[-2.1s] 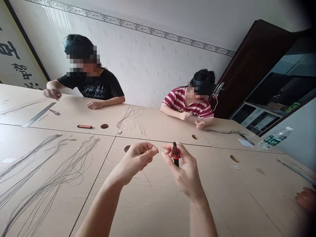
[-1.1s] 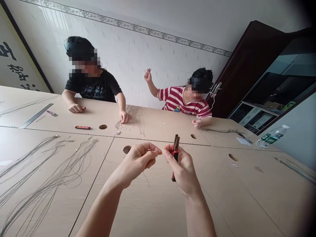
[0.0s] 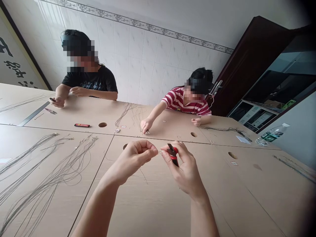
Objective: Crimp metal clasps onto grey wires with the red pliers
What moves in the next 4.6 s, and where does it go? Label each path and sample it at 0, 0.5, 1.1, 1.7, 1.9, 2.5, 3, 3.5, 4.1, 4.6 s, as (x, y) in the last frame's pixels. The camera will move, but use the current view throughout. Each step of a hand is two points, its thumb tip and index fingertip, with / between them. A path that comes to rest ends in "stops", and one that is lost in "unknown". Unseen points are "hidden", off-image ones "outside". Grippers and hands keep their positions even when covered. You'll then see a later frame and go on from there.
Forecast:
red and black pliers: (173, 154) (172, 155) (172, 153) (175, 154) (175, 154) (176, 153) (179, 154) (177, 153) (176, 156) (179, 158)
thin grey wire: (142, 172) (143, 172) (143, 172) (141, 173) (140, 173) (139, 178) (140, 179) (141, 180) (139, 183) (137, 183)
left hand: (159, 149)/(154, 157) (158, 148)/(154, 156) (160, 148)/(156, 157) (159, 148)/(155, 156) (158, 146)/(155, 155) (160, 151)/(160, 150) (162, 153)/(160, 156) (159, 151)/(157, 156) (157, 153)/(158, 158) (161, 155)/(157, 154)
right hand: (165, 152)/(162, 152) (162, 154)/(162, 155) (162, 152)/(164, 158) (164, 151)/(169, 159) (164, 151)/(169, 160) (165, 152)/(168, 160) (166, 151)/(167, 159) (165, 150)/(165, 158) (165, 152)/(167, 161) (167, 153)/(170, 161)

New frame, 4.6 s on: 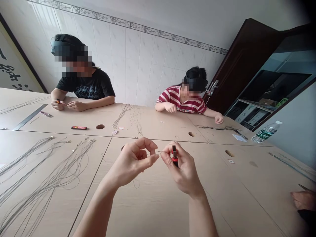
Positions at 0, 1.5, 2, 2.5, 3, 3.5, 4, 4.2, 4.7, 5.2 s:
red and black pliers: (175, 157) (173, 158) (172, 158) (170, 157) (174, 154) (170, 153) (175, 151) (175, 151) (170, 152) (172, 154)
thin grey wire: (134, 184) (128, 187) (127, 187) (124, 189) (124, 189) (131, 189) (126, 190) (126, 189) (126, 188) (134, 185)
left hand: (158, 155)/(153, 154) (155, 154)/(152, 158) (155, 152)/(150, 161) (156, 151)/(152, 160) (157, 150)/(152, 159) (158, 142)/(153, 152) (159, 150)/(154, 159) (158, 148)/(151, 158) (155, 147)/(153, 155) (155, 150)/(157, 156)
right hand: (163, 153)/(167, 161) (162, 155)/(165, 161) (162, 154)/(166, 161) (160, 153)/(164, 162) (162, 150)/(163, 158) (159, 150)/(161, 157) (164, 147)/(164, 153) (165, 146)/(162, 151) (159, 150)/(161, 158) (160, 150)/(162, 159)

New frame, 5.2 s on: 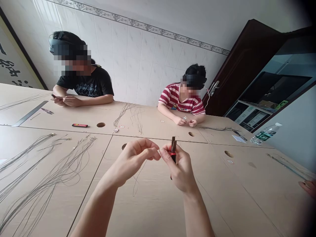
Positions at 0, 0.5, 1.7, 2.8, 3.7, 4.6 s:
thin grey wire: (136, 182) (137, 181) (141, 180) (145, 179) (154, 183) (153, 181)
right hand: (162, 148)/(163, 158) (161, 149)/(164, 158) (162, 150)/(164, 158) (162, 151)/(164, 160) (163, 153)/(167, 163) (161, 151)/(163, 159)

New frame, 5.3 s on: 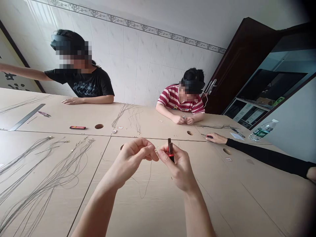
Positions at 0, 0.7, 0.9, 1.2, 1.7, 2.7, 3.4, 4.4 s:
red and black pliers: (171, 153) (171, 153) (171, 152) (171, 152) (172, 150) (179, 149) (174, 151) (172, 151)
thin grey wire: (149, 180) (129, 186) (130, 186) (130, 190) (133, 187) (134, 183) stops
left hand: (154, 146)/(154, 154) (155, 150)/(153, 156) (156, 150)/(153, 157) (158, 153)/(155, 161) (156, 146)/(152, 153) (155, 143)/(153, 151) (153, 145)/(155, 151) (156, 144)/(153, 154)
right hand: (159, 150)/(161, 159) (159, 150)/(163, 160) (160, 150)/(160, 156) (159, 149)/(160, 158) (159, 148)/(162, 154) (167, 144)/(167, 152) (162, 146)/(164, 156) (161, 148)/(163, 157)

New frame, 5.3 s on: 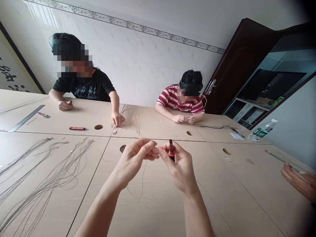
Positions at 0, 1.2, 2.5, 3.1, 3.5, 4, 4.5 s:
red and black pliers: (172, 153) (168, 161) (191, 151) (193, 153) (195, 153) (191, 152) (176, 157)
thin grey wire: (143, 180) (119, 143) (151, 181) (139, 174) (144, 185) (151, 221) (135, 153)
left hand: (155, 141)/(157, 148) (68, 131)/(55, 115) (160, 150)/(169, 164) (140, 135)/(148, 135) (166, 155)/(174, 174) (184, 207)/outside unknown
right hand: (160, 149)/(161, 155) (158, 154)/(157, 160) (183, 141)/(180, 149) (186, 143)/(182, 151) (187, 142)/(184, 151) (183, 142)/(180, 152) (168, 148)/(166, 154)

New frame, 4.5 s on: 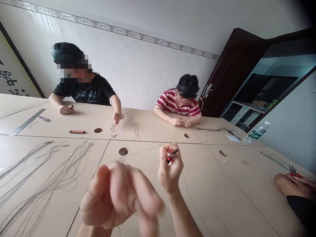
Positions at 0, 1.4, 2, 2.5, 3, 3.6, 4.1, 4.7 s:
red and black pliers: (171, 157) (164, 162) (162, 160) (161, 160) (156, 152) (150, 166) (149, 162) (149, 159)
thin grey wire: (133, 154) (127, 199) (125, 197) (126, 195) (122, 187) (124, 178) stops
right hand: (164, 149)/(162, 155) (157, 154)/(155, 158) (155, 153)/(154, 158) (155, 153)/(153, 157) (162, 143)/(155, 146) (150, 178)/(140, 166) (148, 172)/(141, 164) (147, 169)/(143, 166)

